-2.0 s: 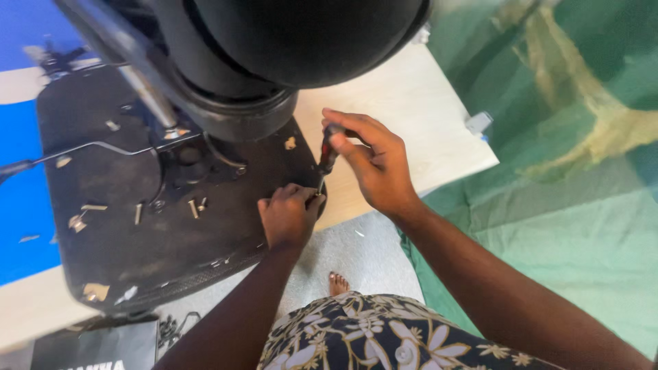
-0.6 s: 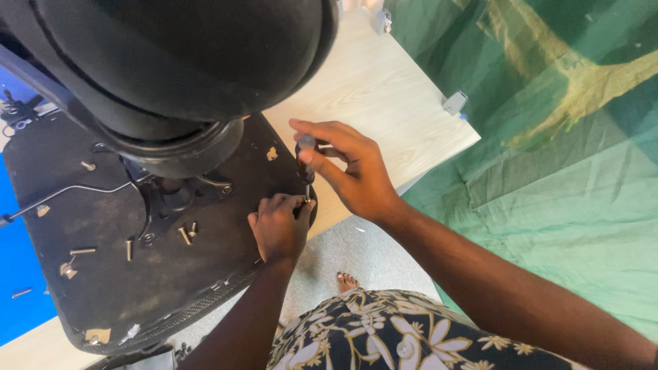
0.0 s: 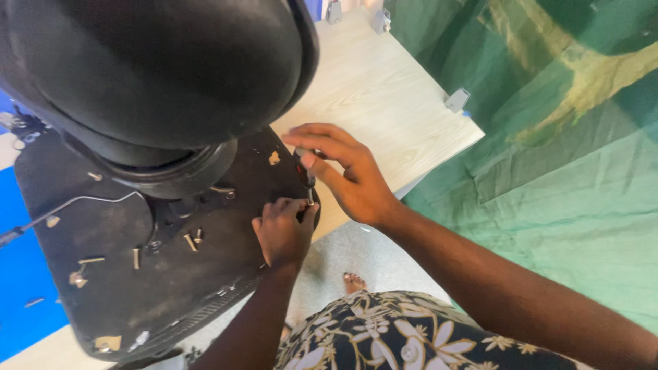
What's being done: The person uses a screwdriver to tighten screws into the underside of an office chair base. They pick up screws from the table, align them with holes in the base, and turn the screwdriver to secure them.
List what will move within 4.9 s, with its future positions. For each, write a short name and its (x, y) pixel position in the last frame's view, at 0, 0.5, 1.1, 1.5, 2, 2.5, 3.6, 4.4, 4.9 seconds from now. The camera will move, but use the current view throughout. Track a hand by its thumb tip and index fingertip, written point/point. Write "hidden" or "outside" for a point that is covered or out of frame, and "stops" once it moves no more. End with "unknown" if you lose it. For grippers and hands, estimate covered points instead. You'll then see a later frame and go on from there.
black and red screwdriver: (306, 172) (304, 176) (303, 181) stops

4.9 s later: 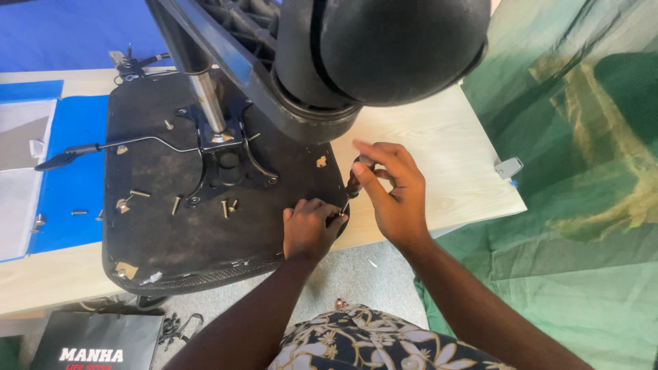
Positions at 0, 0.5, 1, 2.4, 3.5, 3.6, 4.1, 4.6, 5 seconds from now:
right hand: (358, 169)/(357, 146) (353, 170)/(351, 147) (365, 164)/(352, 144) (367, 163)/(353, 142) (363, 169)/(356, 149) (370, 163)/(356, 145) (373, 165)/(359, 147) stops

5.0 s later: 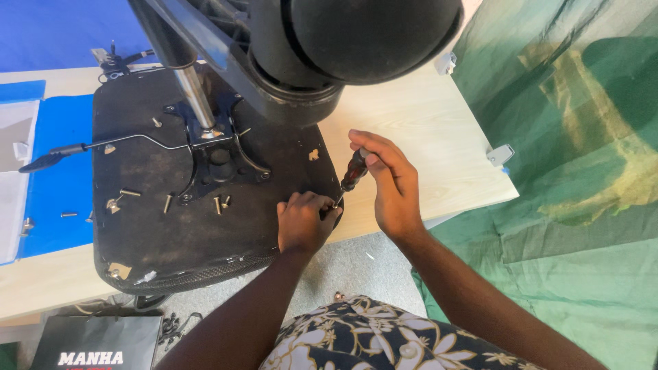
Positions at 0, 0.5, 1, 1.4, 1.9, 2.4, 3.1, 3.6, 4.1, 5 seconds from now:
right hand: (370, 155)/(353, 138) (368, 158)/(353, 137) (361, 156)/(355, 133) (368, 155)/(351, 138) (363, 155)/(348, 136) (359, 156)/(350, 137) (347, 163)/(345, 144) (350, 160)/(346, 140) stops

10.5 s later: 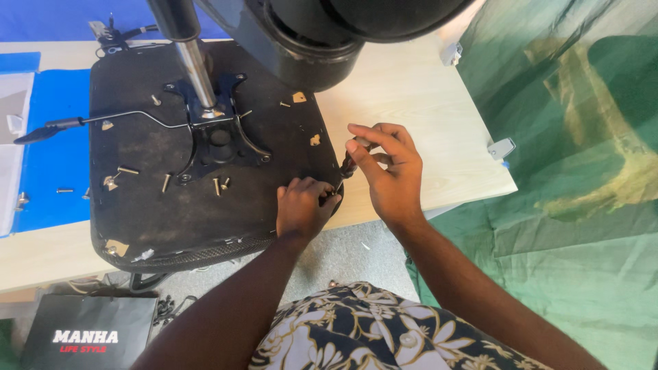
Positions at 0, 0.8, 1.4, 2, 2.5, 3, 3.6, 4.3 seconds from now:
right hand: (353, 149)/(352, 131) (348, 151)/(349, 131) (365, 148)/(354, 130) (354, 152)/(351, 128) (354, 151)/(351, 134) (367, 145)/(353, 128) (353, 153)/(345, 136) (354, 149)/(348, 129)

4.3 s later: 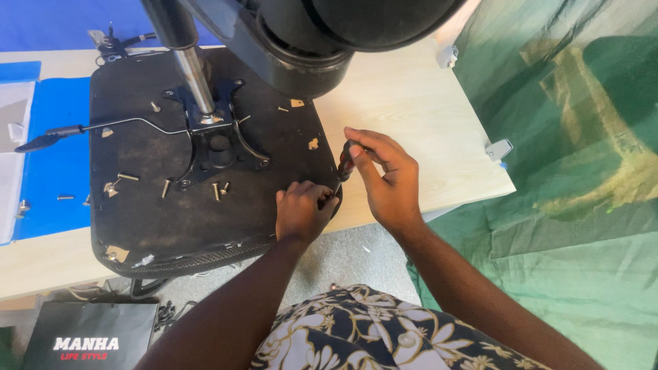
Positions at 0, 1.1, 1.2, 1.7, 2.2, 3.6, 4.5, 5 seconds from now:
right hand: (353, 151)/(347, 132) (348, 157)/(347, 139) (359, 156)/(350, 136) (356, 152)/(348, 133) (347, 158)/(345, 138) stops

